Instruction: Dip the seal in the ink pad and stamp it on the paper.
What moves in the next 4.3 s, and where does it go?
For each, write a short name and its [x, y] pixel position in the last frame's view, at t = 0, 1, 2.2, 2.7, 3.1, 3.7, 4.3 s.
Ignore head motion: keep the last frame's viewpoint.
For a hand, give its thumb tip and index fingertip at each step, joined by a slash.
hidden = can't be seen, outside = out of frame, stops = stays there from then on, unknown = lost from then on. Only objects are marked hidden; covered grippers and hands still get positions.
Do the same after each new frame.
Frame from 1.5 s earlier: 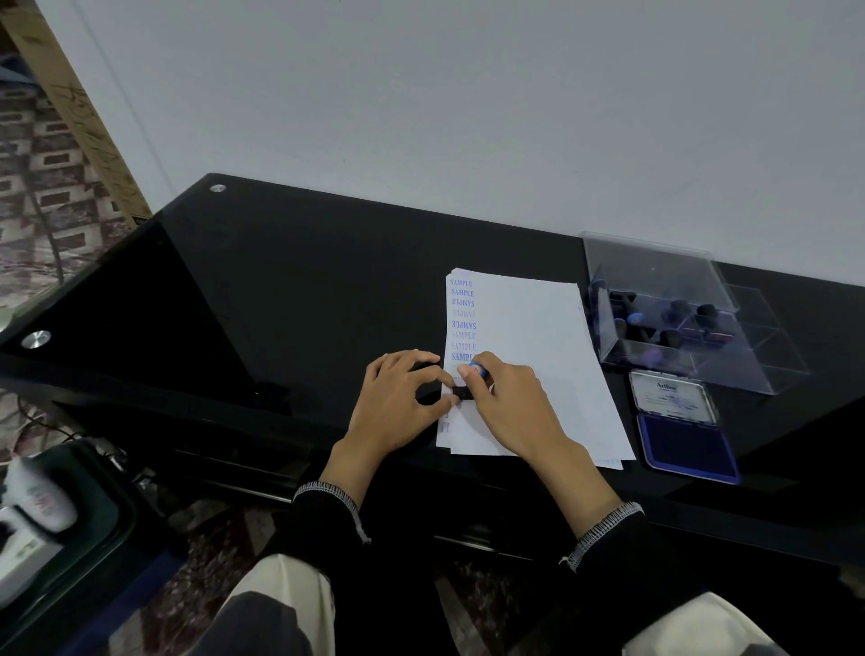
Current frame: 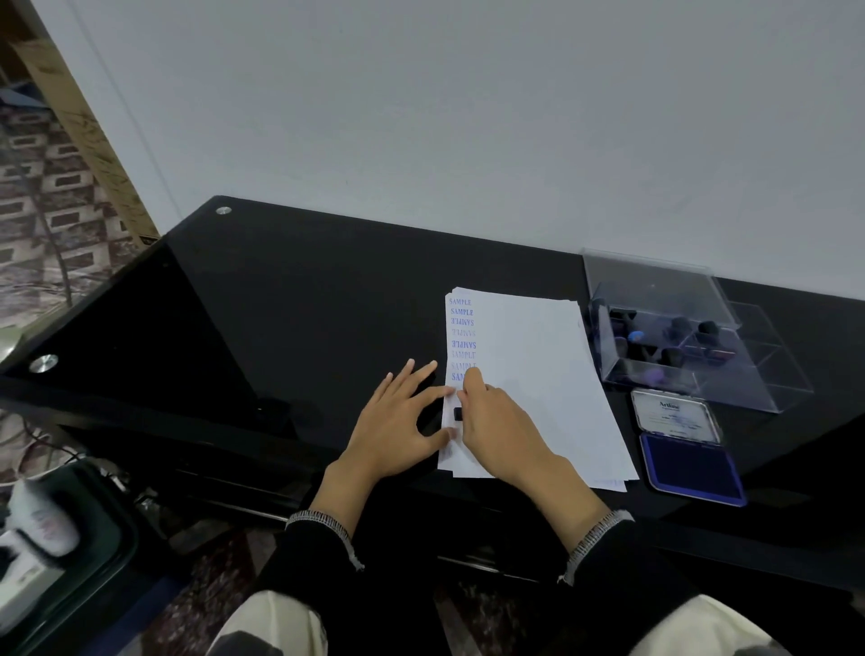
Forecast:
left hand: [452, 424]/[453, 383] [419, 375]/[429, 364] [443, 409]/[456, 371] [475, 461]/[456, 375] stops

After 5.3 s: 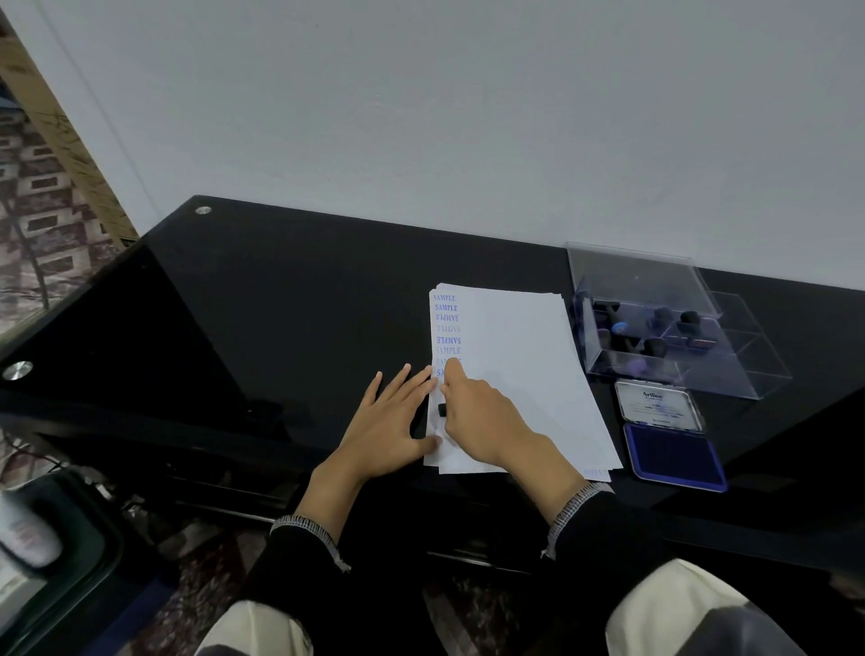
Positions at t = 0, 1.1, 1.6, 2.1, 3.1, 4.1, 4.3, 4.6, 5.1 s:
black rubber stamp with blue top: [445, 407] [542, 389] [546, 383] [709, 389] [644, 305] hidden hidden hidden hidden
black rubber stamp with blue top: [618, 334] [618, 334] [618, 334] [618, 334] [618, 334] [618, 334] [621, 328] [622, 292] [677, 285]
left hand: [439, 434]/[435, 369] [443, 436]/[437, 371] [442, 430]/[440, 371] [589, 380]/[586, 350] [588, 367]/[584, 351] [590, 366]/[587, 365] [589, 367]/[586, 366] [591, 367]/[587, 367] [585, 376]/[577, 389]
right hand: [445, 397]/[444, 390] [563, 379]/[551, 384] [560, 374]/[560, 381] [725, 380]/[709, 381] [646, 281]/[657, 283] [618, 309]/[633, 302] [619, 310]/[628, 307] [614, 292]/[634, 299] [674, 290]/[676, 293]

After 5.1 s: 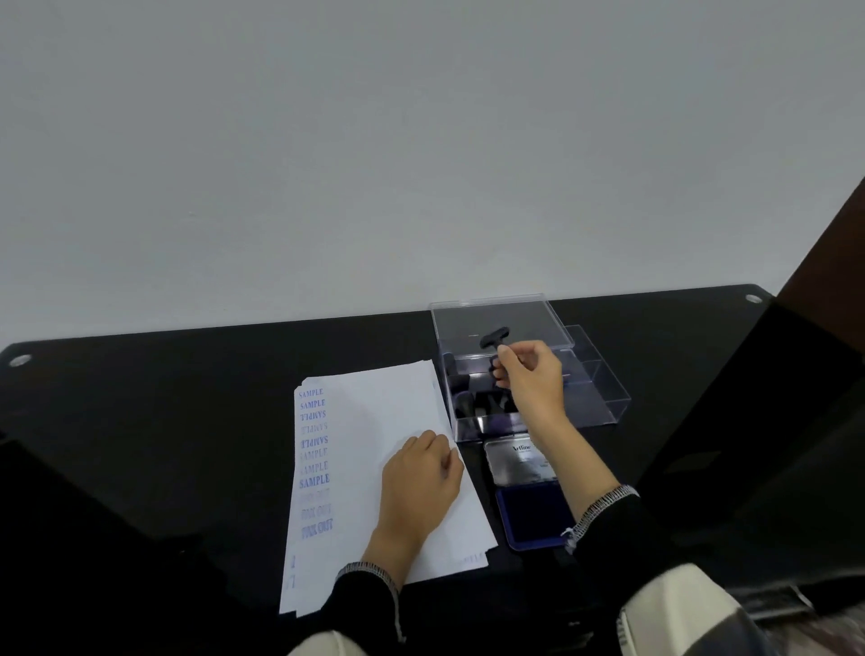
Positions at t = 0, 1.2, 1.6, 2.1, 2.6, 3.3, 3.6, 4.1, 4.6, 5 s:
black rubber stamp with blue top: [500, 345] [565, 463] [556, 479] [549, 490] [539, 489] [537, 494] [535, 491] [539, 490] [538, 483] [544, 495]
left hand: [450, 451]/[442, 469] [532, 547]/[495, 471] [528, 554]/[501, 477] [522, 546]/[498, 479] stops
right hand: [503, 348]/[505, 350] [560, 453]/[559, 458] [541, 476]/[552, 483] [546, 500]/[546, 493] [534, 485]/[540, 487] [532, 490]/[542, 495] [532, 487]/[542, 491] [533, 488]/[543, 495] [534, 486]/[544, 488] [535, 492]/[547, 504]

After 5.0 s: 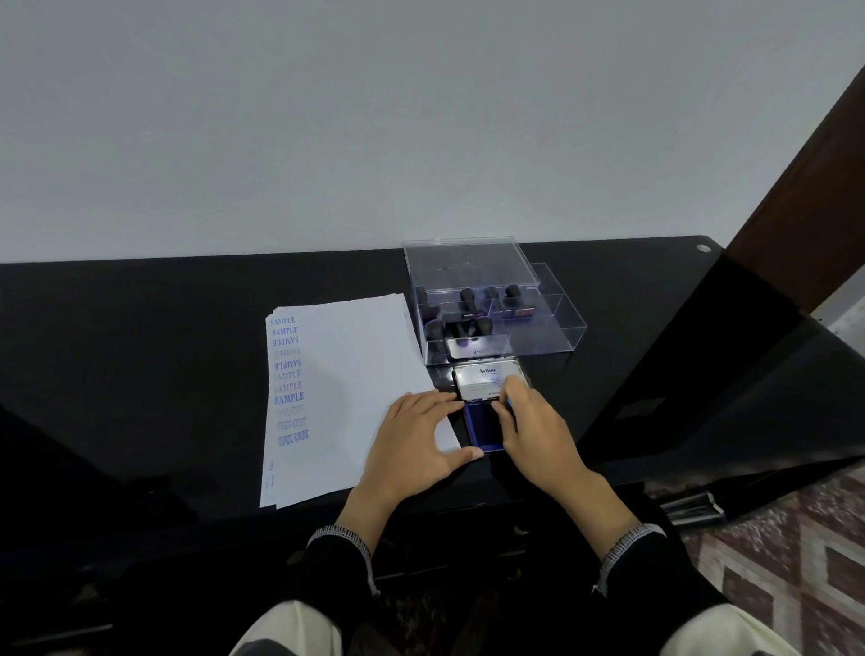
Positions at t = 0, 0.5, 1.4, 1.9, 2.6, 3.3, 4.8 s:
black rubber stamp with blue top: [504, 403] [503, 398] [502, 398] [505, 402] [498, 386] [505, 398] [329, 405]
left hand: [483, 446]/[463, 393] [483, 445]/[464, 393] [484, 446]/[463, 393] [484, 446]/[463, 393] [484, 445]/[464, 393] [484, 446]/[464, 393] [273, 453]/[278, 415]
right hand: [496, 402]/[506, 411] [496, 398]/[506, 403] [496, 399]/[506, 403] [498, 403]/[508, 410] [496, 395]/[500, 392] [498, 399]/[505, 401] [329, 390]/[333, 389]

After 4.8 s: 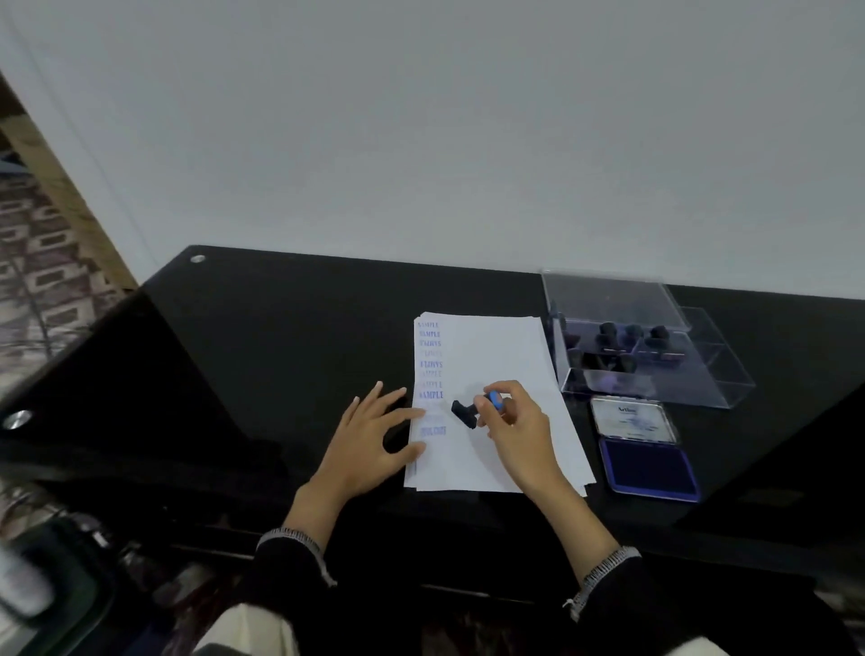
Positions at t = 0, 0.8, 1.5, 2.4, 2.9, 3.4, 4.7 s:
black rubber stamp with blue top: [477, 408] [437, 427] stops
right hand: [479, 395]/[482, 395] [425, 418]/[433, 407] [423, 424]/[428, 408] [422, 430]/[426, 408] [422, 429]/[426, 409] [425, 424]/[427, 411] [426, 427]/[427, 417]

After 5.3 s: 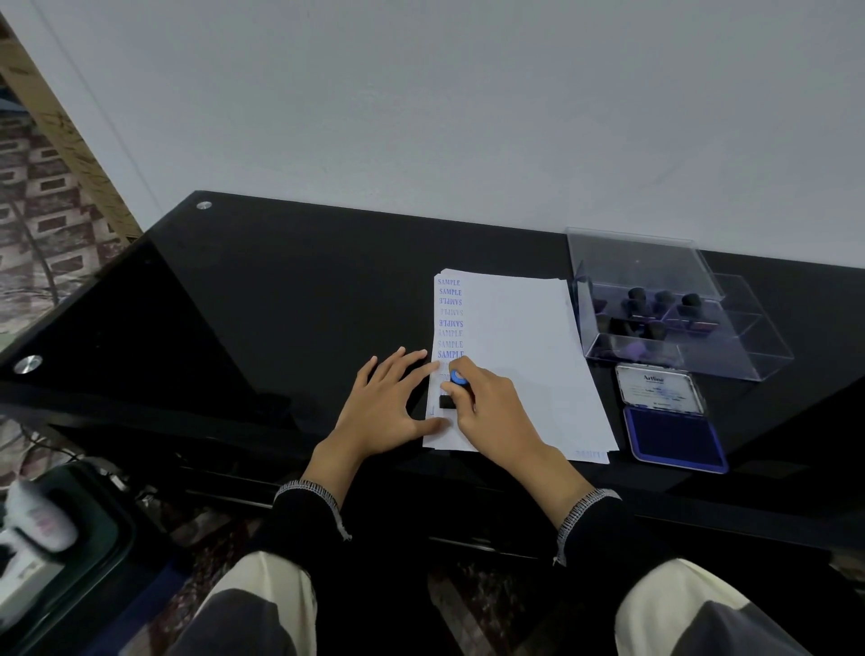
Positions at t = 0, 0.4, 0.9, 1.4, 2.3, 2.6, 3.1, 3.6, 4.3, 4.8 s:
black rubber stamp with blue top: [454, 390] [454, 393] [454, 393] [460, 385] [538, 368] [657, 378] [739, 420] [707, 418] [689, 418] [685, 421]
left hand: [445, 416]/[436, 357] [446, 415]/[436, 357] [447, 416]/[436, 357] [445, 417]/[436, 358] [445, 394]/[436, 359] [541, 395]/[550, 384] [603, 420]/[610, 409] stops
right hand: [447, 382]/[447, 379] [447, 386]/[447, 378] [447, 388]/[446, 376] [456, 370]/[459, 374] [554, 357]/[548, 356] [666, 375]/[658, 370] [713, 403]/[738, 434] [705, 412]/[703, 419] [681, 425]/[691, 420] [679, 416]/[689, 425]

